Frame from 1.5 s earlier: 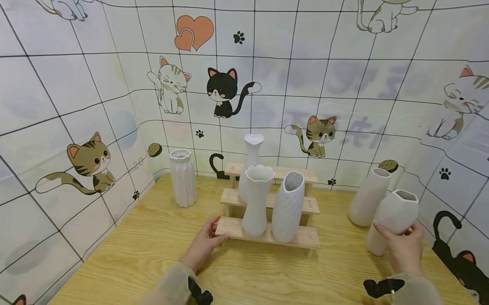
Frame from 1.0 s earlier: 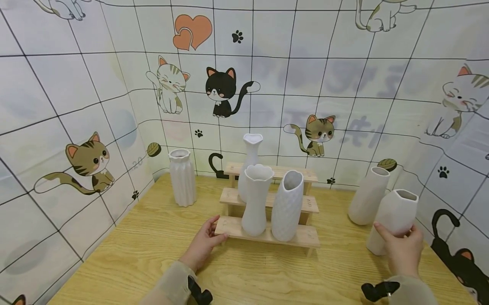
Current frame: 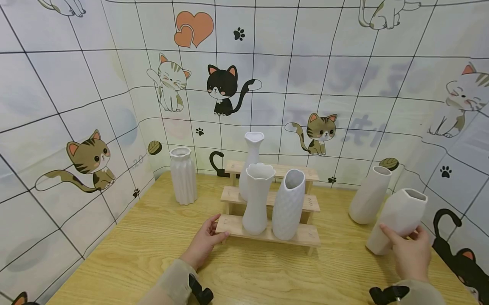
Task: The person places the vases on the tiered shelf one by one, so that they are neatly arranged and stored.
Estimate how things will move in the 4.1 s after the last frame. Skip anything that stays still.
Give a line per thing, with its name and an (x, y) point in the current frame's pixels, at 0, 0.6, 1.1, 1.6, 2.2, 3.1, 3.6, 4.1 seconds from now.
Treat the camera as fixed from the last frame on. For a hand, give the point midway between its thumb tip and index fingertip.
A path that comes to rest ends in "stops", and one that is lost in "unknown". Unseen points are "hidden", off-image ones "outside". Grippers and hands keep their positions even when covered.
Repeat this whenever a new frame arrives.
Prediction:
white faceted vase with hexagonal mouth: (397, 219) (384, 199) (367, 182) (348, 170) (328, 167) (315, 166) (308, 166) (303, 165)
right hand: (400, 219) (381, 201) (366, 183) (347, 172) (329, 169) (316, 169) (312, 168) (308, 168)

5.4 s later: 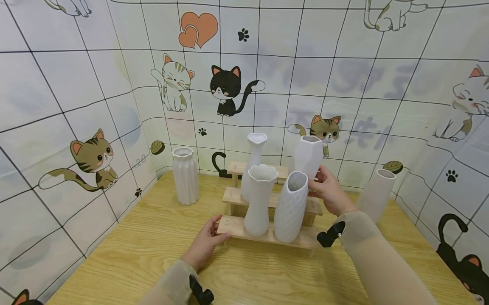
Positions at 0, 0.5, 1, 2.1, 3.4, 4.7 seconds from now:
smooth white tapered vase: (375, 197) (375, 197) (375, 197) (375, 197) (373, 198) (372, 179)
right hand: (308, 171) (309, 173) (310, 174) (383, 185) (373, 204) (368, 188)

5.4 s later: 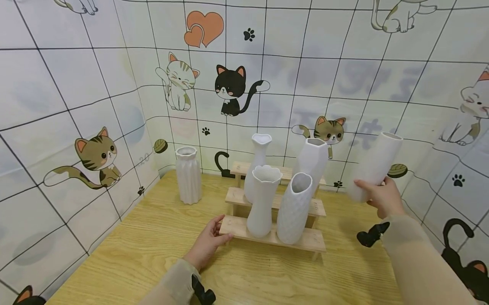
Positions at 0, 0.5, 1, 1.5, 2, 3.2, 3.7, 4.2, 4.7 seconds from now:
smooth white tapered vase: (375, 166) (365, 154) (352, 146) (342, 143) (336, 142) (329, 141) (329, 141) (326, 140) (320, 137)
right hand: (369, 175) (358, 163) (347, 156) (338, 154) (333, 153) (328, 154) (328, 155) (327, 158) (323, 159)

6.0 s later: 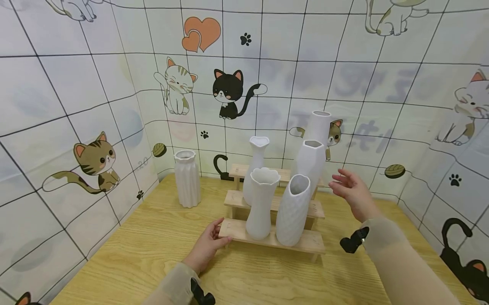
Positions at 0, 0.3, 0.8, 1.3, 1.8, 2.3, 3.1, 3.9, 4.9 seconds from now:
left hand: (230, 227) (230, 227) (231, 227) (230, 227) (230, 227) (230, 226) (191, 205) (187, 179) (191, 179)
right hand: (338, 175) (346, 190) (333, 219) (322, 233) (320, 238) stops

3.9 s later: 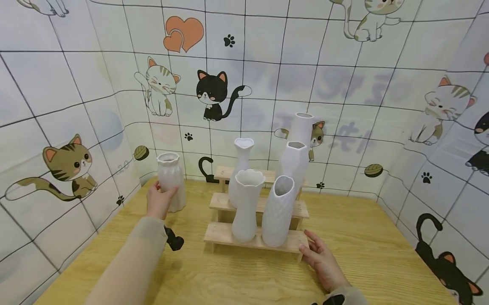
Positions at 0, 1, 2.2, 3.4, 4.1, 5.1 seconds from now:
white ribbed vase: (172, 182) (172, 182) (174, 171) (198, 135) (217, 135) (231, 138)
left hand: (170, 183) (175, 182) (177, 170) (200, 135) (220, 134) (233, 138)

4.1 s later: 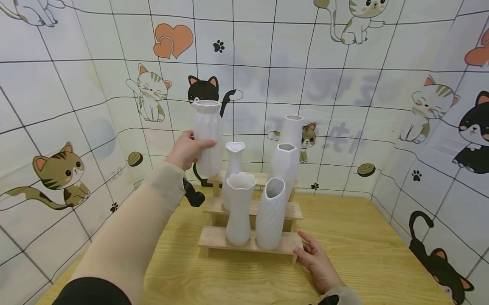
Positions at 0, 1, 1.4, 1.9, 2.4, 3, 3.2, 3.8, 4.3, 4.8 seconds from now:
white ribbed vase: (208, 139) (222, 141) (223, 142) stops
left hand: (211, 138) (225, 141) (226, 142) stops

